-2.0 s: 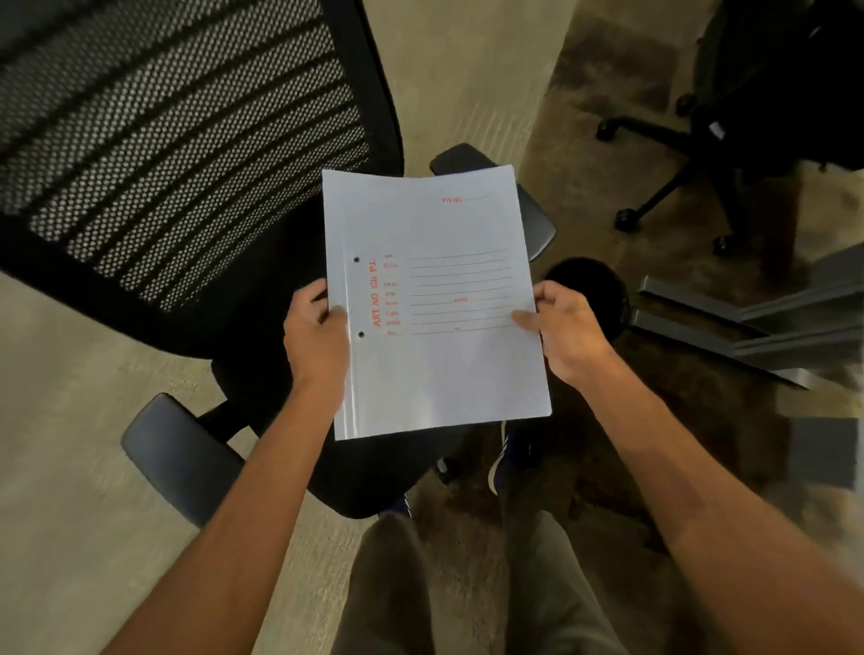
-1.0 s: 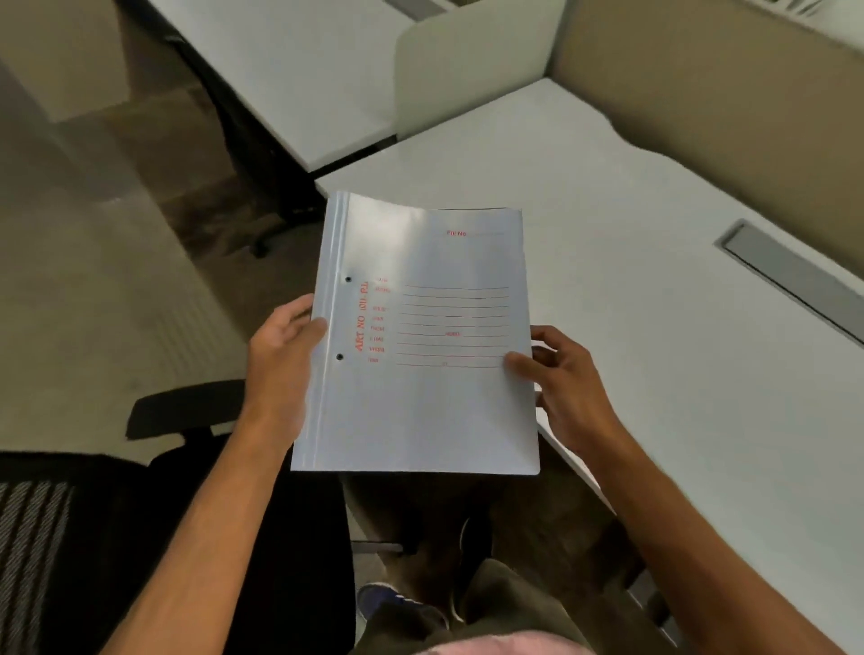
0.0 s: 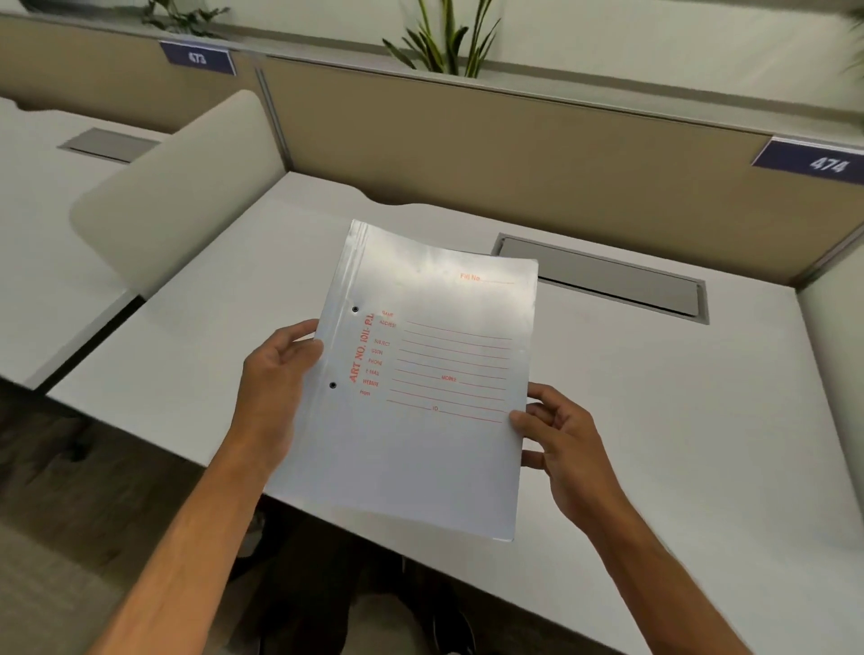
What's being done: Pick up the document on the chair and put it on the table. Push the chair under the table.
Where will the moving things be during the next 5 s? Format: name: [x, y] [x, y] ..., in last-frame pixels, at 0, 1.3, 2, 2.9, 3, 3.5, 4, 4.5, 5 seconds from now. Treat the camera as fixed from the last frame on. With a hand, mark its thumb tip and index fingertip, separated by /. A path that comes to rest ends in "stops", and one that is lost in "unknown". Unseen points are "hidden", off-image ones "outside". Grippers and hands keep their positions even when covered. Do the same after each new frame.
white document folder with red print: [419, 382] [432, 270] [436, 262] stops
left hand: [314, 340]/[322, 319] [383, 248]/[389, 237] [390, 239]/[385, 230] [378, 324]/[367, 308] [370, 341]/[356, 320] [289, 466]/[257, 440] outside unknown
right hand: [515, 414]/[505, 389] [470, 283]/[471, 276] [473, 274]/[482, 277] [425, 340]/[441, 308] [416, 356]/[428, 319] [346, 450]/[343, 401] outside/[181, 625] outside unknown

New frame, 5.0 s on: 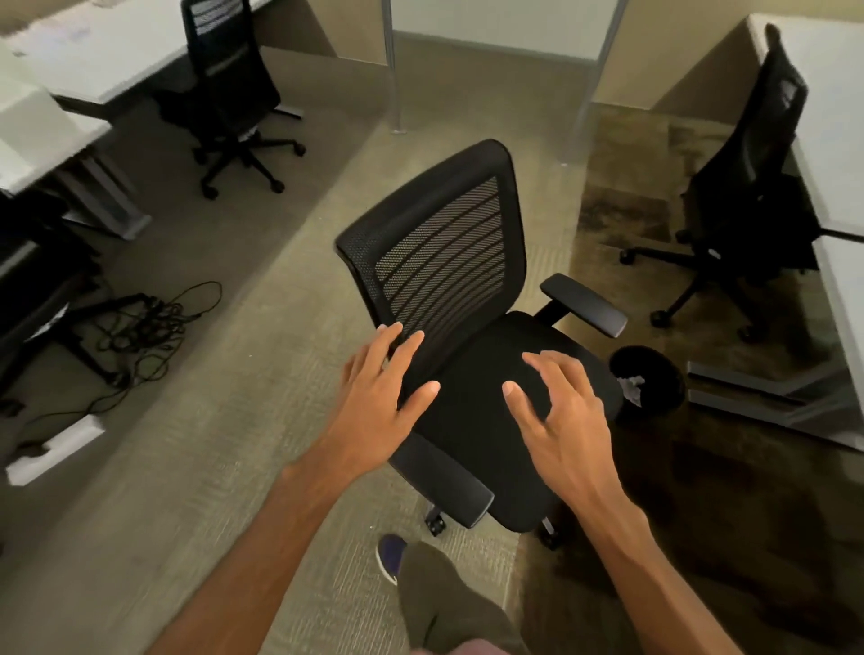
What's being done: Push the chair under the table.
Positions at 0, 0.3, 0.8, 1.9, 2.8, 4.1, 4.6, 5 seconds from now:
black mesh-back office chair: [479, 344] [479, 344] [479, 344] [484, 352] [482, 365] [491, 390] [529, 431] [580, 467]
left hand: [432, 378]/[418, 327] [382, 308]/[374, 253] [339, 192]/[342, 183] [365, 179]/[404, 150] [446, 183]/[460, 188] [471, 200]/[468, 210] [499, 250]/[513, 259] [556, 309]/[547, 303]
right hand: [509, 384]/[524, 355] [427, 325]/[446, 297] [358, 212]/[393, 195] [376, 195]/[417, 181] [419, 176]/[420, 213] [445, 221]/[420, 238] [493, 274]/[463, 294] [557, 345]/[525, 363]

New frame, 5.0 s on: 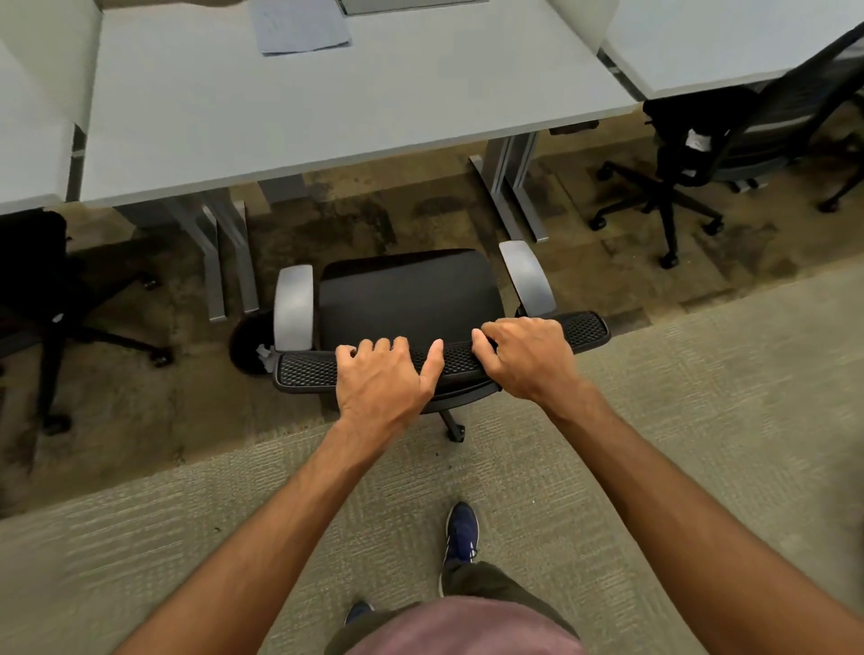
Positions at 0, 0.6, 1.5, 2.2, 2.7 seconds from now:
black mesh-back office chair: [425, 338] [445, 245] [426, 150] [426, 113] [423, 112]
left hand: [436, 346]/[398, 376] [442, 226]/[416, 260] [409, 123]/[382, 162] [404, 88]/[382, 119] [398, 87]/[376, 121]
right hand: [477, 327]/[500, 352] [481, 213]/[498, 237] [455, 115]/[478, 132] [446, 78]/[466, 98] [441, 81]/[460, 99]

